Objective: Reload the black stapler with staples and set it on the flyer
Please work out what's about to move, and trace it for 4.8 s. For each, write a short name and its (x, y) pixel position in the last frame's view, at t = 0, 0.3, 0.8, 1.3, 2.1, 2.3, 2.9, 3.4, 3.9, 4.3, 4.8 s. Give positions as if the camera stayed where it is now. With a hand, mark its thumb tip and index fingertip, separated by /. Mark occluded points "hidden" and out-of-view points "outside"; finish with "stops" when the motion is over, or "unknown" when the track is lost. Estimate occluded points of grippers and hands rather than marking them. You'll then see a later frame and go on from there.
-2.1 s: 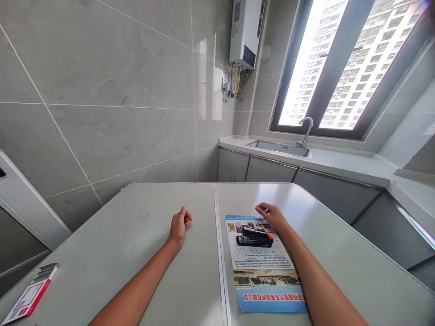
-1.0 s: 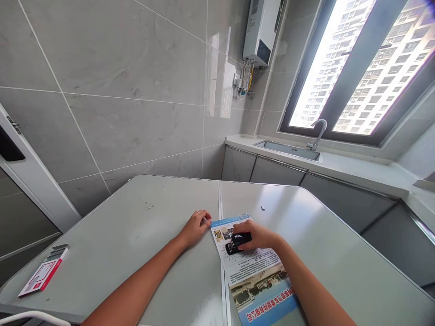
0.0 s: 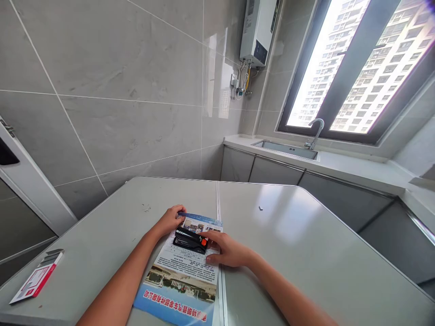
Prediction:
small strip of staples: (261, 208) (261, 208) (254, 211) (211, 209) (199, 207) stops
right hand: (207, 262)/(198, 236) (238, 215)/(234, 213) (257, 212)/(251, 210) (216, 210)/(210, 206) (213, 212)/(213, 213) (210, 214)/(209, 215) (200, 215)/(198, 216) (241, 209)/(240, 213) (250, 213)/(250, 214) (249, 213)/(249, 216) (214, 228)/(218, 229)

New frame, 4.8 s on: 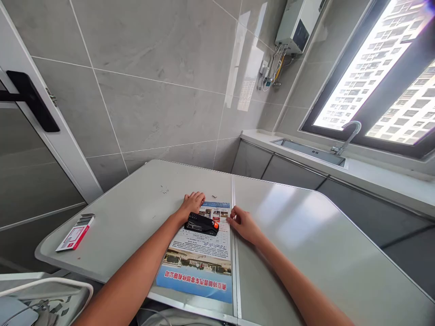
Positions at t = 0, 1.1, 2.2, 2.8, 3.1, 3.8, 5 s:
black stapler with orange button: (202, 225) (232, 228) (233, 221) (235, 222) (235, 222) (231, 220) (237, 211)
blue and white printed flyer: (199, 247) (240, 248) (248, 249) stops
left hand: (202, 201)/(204, 203) (211, 206)/(213, 209) (222, 229)/(219, 222) (221, 228)/(218, 221) (223, 229)/(218, 222) (220, 227)/(217, 221) (220, 214)/(227, 206)
right hand: (230, 219)/(234, 220) (255, 231)/(254, 231) (235, 229)/(234, 220) (251, 218)/(261, 226) (254, 222)/(270, 226) (233, 227)/(233, 219) (242, 217)/(235, 215)

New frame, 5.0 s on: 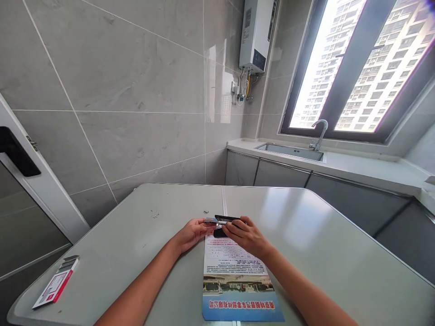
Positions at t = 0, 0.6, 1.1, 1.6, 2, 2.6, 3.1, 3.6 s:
black stapler with orange button: (228, 225) (235, 226) (230, 245) (231, 245) (231, 245) (231, 245) (235, 246) (235, 246)
left hand: (210, 230)/(217, 221) (207, 219)/(209, 218) (211, 222)/(215, 222) (212, 225)/(215, 227) (213, 227)/(215, 223) (215, 231)/(213, 223) (202, 219)/(205, 222) (200, 222)/(207, 217)
right hand: (230, 230)/(223, 230) (231, 234)/(231, 225) (231, 256)/(227, 240) (232, 257)/(229, 241) (224, 247)/(217, 233) (222, 246)/(213, 235) (240, 219)/(235, 212) (257, 217)/(255, 211)

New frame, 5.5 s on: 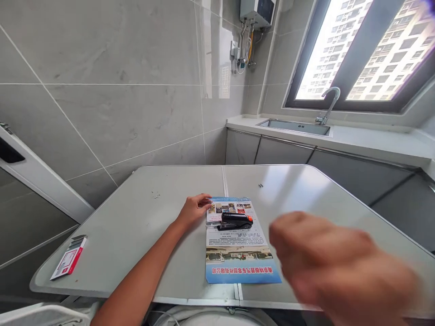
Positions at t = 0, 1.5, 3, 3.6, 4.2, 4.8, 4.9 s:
black stapler with orange button: (235, 221) (233, 215) (229, 229) (262, 195) (260, 203) (255, 206) (255, 205)
blue and white printed flyer: (239, 236) (239, 236) (239, 236) (239, 236) (229, 239) (230, 243) (230, 243)
left hand: (211, 205)/(213, 199) (220, 217)/(222, 215) (219, 228)/(222, 221) (210, 211)/(214, 203) stops

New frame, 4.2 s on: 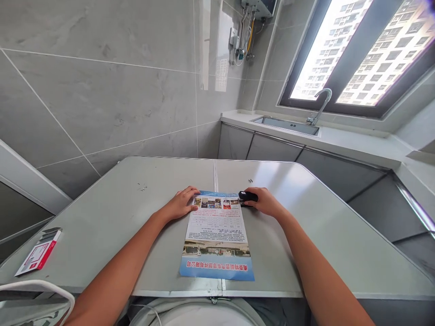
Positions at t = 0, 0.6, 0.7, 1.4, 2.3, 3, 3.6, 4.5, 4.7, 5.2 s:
black stapler with orange button: (249, 197) (244, 200) (245, 200) (239, 197) (236, 199) (235, 200) (250, 186) (217, 218) (224, 217) (255, 213)
blue and white printed flyer: (217, 232) (217, 236) (218, 236) (221, 238) (223, 238) (222, 241) (221, 236) (224, 234) (231, 233) (260, 227)
right hand: (246, 202)/(243, 197) (240, 208)/(235, 197) (241, 207)/(235, 195) (240, 199)/(229, 190) (239, 199)/(228, 192) (238, 202)/(229, 195) (252, 191)/(251, 189) (221, 226)/(221, 220) (228, 225)/(226, 218) (261, 220)/(249, 204)

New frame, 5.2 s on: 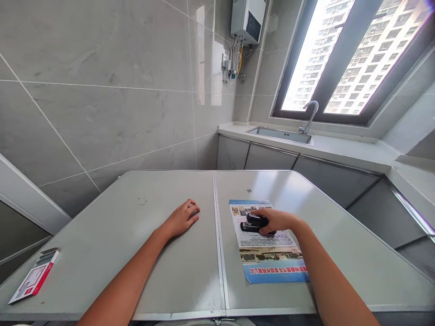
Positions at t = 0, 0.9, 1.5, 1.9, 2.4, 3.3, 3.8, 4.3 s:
black stapler with orange button: (256, 224) (259, 224) (244, 231) (237, 235) (210, 236) (173, 228) (178, 230) (178, 230)
blue and white printed flyer: (262, 238) (264, 238) (252, 249) (246, 251) (219, 250) (180, 243) stops
small strip of staples: (249, 190) (249, 190) (249, 190) (249, 190) (249, 190) (249, 190) (248, 189) (226, 192)
left hand: (198, 216)/(199, 214) (197, 216)/(199, 214) (206, 217)/(210, 212) (212, 218)/(214, 216) (193, 212)/(192, 211) (167, 208)/(172, 206) (172, 204)/(174, 202) (173, 204)/(175, 203)
right hand: (262, 231)/(249, 214) (272, 197)/(276, 204) (246, 242)/(235, 230) (239, 246)/(229, 235) (212, 245)/(206, 238) (173, 238)/(172, 231) (242, 187)/(240, 186) (221, 194)/(216, 193)

